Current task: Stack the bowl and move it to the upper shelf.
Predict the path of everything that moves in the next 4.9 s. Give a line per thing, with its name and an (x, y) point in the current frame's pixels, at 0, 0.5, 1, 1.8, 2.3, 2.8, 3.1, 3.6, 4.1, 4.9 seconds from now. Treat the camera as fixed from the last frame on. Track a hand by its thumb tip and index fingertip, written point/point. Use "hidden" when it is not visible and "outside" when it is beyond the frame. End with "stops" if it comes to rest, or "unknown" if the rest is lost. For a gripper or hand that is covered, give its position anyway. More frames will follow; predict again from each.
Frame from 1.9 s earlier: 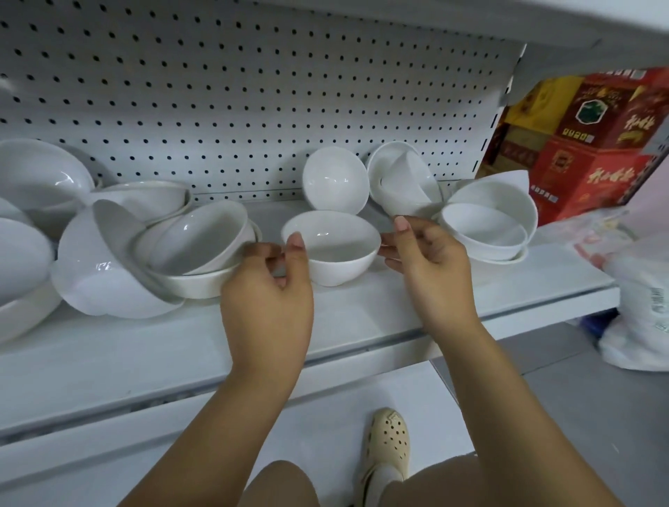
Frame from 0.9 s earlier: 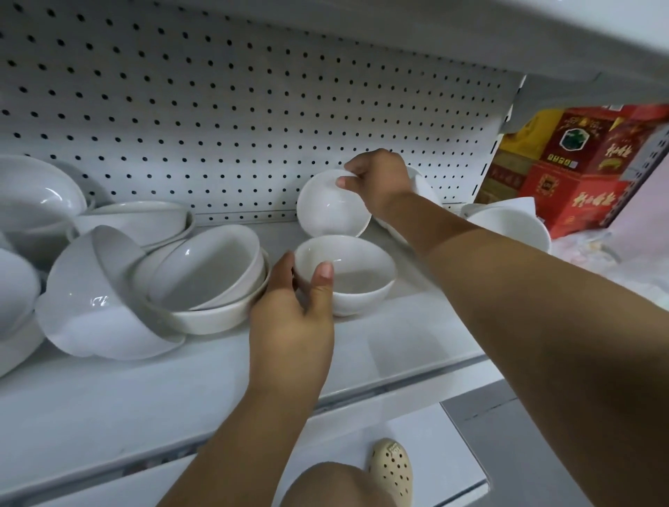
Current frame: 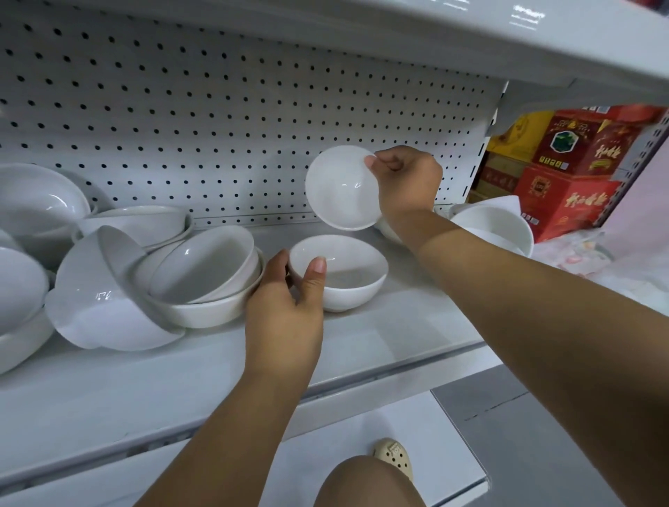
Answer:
small white ceramic bowl: (339, 272) (344, 283) (347, 294) (347, 283) (346, 283) (347, 281) (347, 282) (347, 283) (346, 286) (349, 293)
small white ceramic bowl: (344, 188) (334, 223) (344, 249) (343, 247) (344, 247) (344, 247) (345, 247) (344, 247) (343, 248) (348, 268)
small white ceramic bowl: (392, 186) (392, 186) (392, 186) (392, 186) (381, 195) (382, 193) (381, 193) (381, 172) (367, 174) (310, 297)
left hand: (315, 258)/(310, 261) (321, 261)/(290, 240) (363, 281)/(315, 238) (365, 281)/(296, 221) (366, 281)/(306, 226) (366, 280)/(305, 225) (367, 279)/(303, 225) (364, 279)/(297, 226) (365, 276)/(294, 225) (357, 281)/(302, 229)
right hand: (371, 160)/(372, 166) (360, 195)/(366, 200) (375, 226)/(381, 233) (369, 169)/(412, 158) (359, 191)/(388, 187) (355, 192)/(403, 165) (357, 193)/(405, 166) (355, 155)/(397, 131) (354, 153)/(376, 106) (322, 245)/(303, 202)

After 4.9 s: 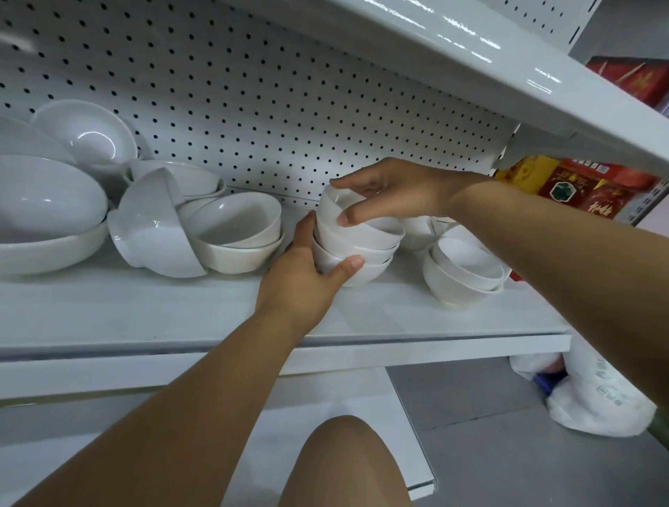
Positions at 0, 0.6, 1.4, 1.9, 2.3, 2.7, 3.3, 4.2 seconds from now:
small white ceramic bowl: (352, 269) (351, 267) (349, 269) (360, 276) (357, 281) (395, 318) (663, 496) outside
small white ceramic bowl: (355, 248) (356, 247) (355, 249) (365, 257) (363, 261) (405, 296) outside outside
small white ceramic bowl: (358, 218) (363, 217) (369, 222) (381, 227) (387, 231) (449, 266) outside outside
left hand: (363, 258)/(322, 209) (360, 259)/(319, 209) (336, 230)/(321, 205) (338, 231)/(322, 209) (339, 224)/(334, 219) (380, 266)/(371, 235) (650, 405)/(606, 353) outside
right hand: (339, 222)/(327, 186) (340, 226)/(326, 190) (405, 217)/(405, 213) (412, 235)/(389, 229) (380, 264)/(394, 242) (436, 303)/(448, 266) outside outside

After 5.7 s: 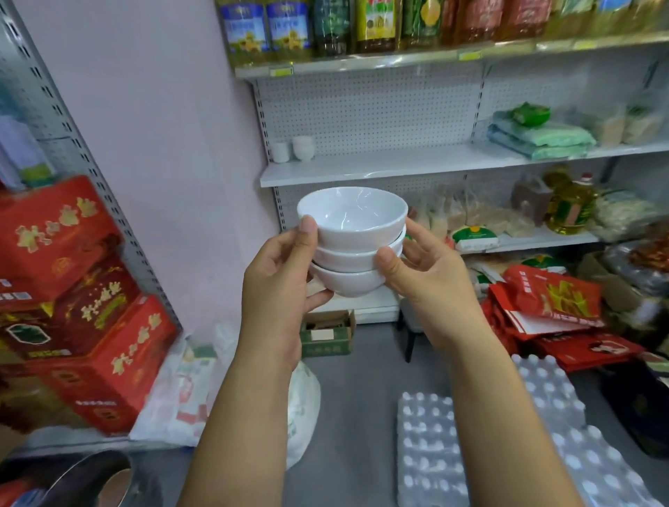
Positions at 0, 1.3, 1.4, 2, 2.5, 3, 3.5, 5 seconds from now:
small white ceramic bowl: (353, 277) (339, 144) (342, 145) (349, 134) (334, 143) stops
small white ceramic bowl: (353, 255) (340, 136) (343, 137) (349, 130) (334, 141) stops
small white ceramic bowl: (352, 218) (341, 123) (345, 125) (348, 121) (334, 133) stops
left hand: (308, 219)/(318, 231) (331, 129)/(331, 131) (335, 132)/(335, 134) (343, 128)/(339, 130) (330, 145)/(327, 145) (328, 149)/(325, 147) (323, 161)/(311, 157) (319, 159)/(310, 159)
right hand: (378, 252)/(387, 213) (349, 136)/(357, 129) (353, 138)/(360, 132) (356, 135)/(359, 129) (340, 149)/(345, 145) (336, 157)/(341, 145) (331, 154)/(338, 142) (332, 149)/(344, 148)

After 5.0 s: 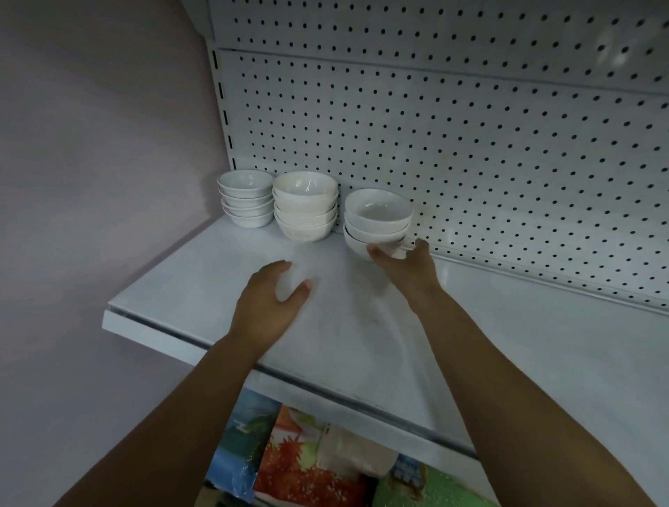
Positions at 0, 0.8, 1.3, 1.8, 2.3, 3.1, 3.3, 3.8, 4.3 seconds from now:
small white ceramic bowl: (375, 244) (267, 309) hidden hidden hidden hidden hidden hidden hidden
small white ceramic bowl: (376, 232) (260, 289) hidden hidden hidden hidden hidden hidden hidden
small white ceramic bowl: (377, 211) (252, 271) hidden hidden hidden hidden hidden hidden hidden
left hand: (308, 281)/(290, 263) outside unknown
right hand: (369, 247)/(413, 240) outside/(52, 409) unknown

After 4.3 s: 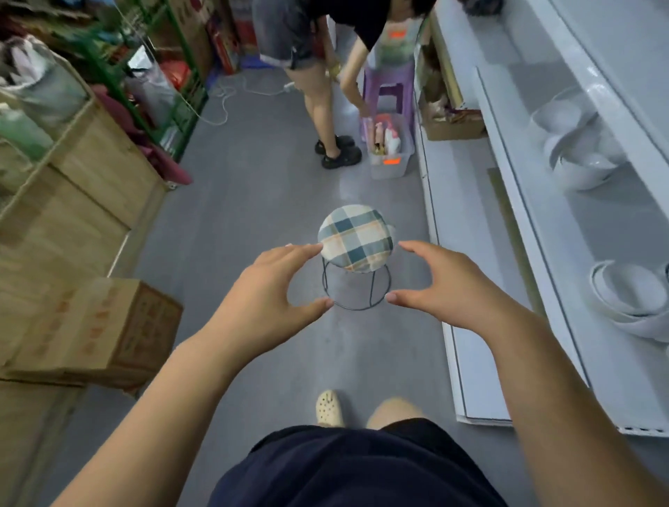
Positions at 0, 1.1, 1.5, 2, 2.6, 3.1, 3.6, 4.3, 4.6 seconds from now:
white flared-rim bowl: hidden hidden hidden (555, 118) (555, 118) (555, 118) (558, 120) (555, 109) (551, 96)
left hand: (330, 301)/(320, 242) (423, 96)/(428, 71) (473, 79)/(488, 64) (510, 123)/(521, 120) (530, 123)/(540, 107) (530, 125)/(543, 108) (548, 102)/(544, 111) (545, 90)/(546, 93) (535, 82)/(534, 89)
right hand: (386, 296)/(400, 239) (467, 128)/(485, 112) (483, 123)/(510, 118) (496, 147)/(528, 145) (521, 150)/(536, 156) (543, 144)/(552, 150) (546, 151)/(553, 154) (533, 154)/(546, 158) (534, 155)/(548, 158)

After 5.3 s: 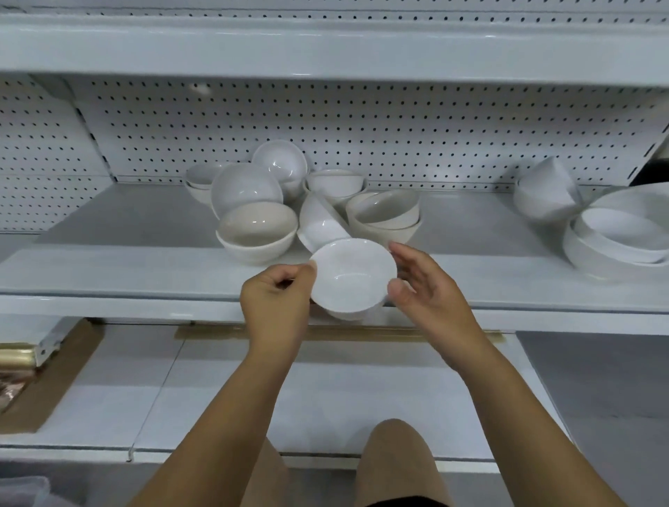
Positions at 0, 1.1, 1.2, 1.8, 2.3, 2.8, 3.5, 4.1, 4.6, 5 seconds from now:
white flared-rim bowl: (352, 278) (441, 261) (442, 261) (443, 262) (442, 271) (442, 277) (444, 277) (454, 244) (446, 233) (444, 233)
white flared-rim bowl: (388, 209) (388, 209) (388, 209) (388, 206) (445, 220) (449, 245) (452, 245) (463, 214) (457, 205) (457, 206)
left hand: (309, 265)/(314, 284) (424, 281)/(412, 246) (425, 280)/(413, 246) (428, 279)/(413, 245) (430, 280)/(416, 245) (432, 280)/(413, 234) (428, 279)/(415, 238) (353, 176)/(340, 165) (362, 175)/(341, 178) (353, 179)/(340, 182)
right hand: (380, 284)/(383, 249) (447, 214)/(447, 191) (425, 206)/(423, 189) (411, 220)/(416, 210) (474, 239)/(483, 226) (481, 260)/(488, 246) (466, 274)/(488, 230) (445, 238)/(498, 201) (438, 224)/(493, 189) (435, 224)/(488, 192)

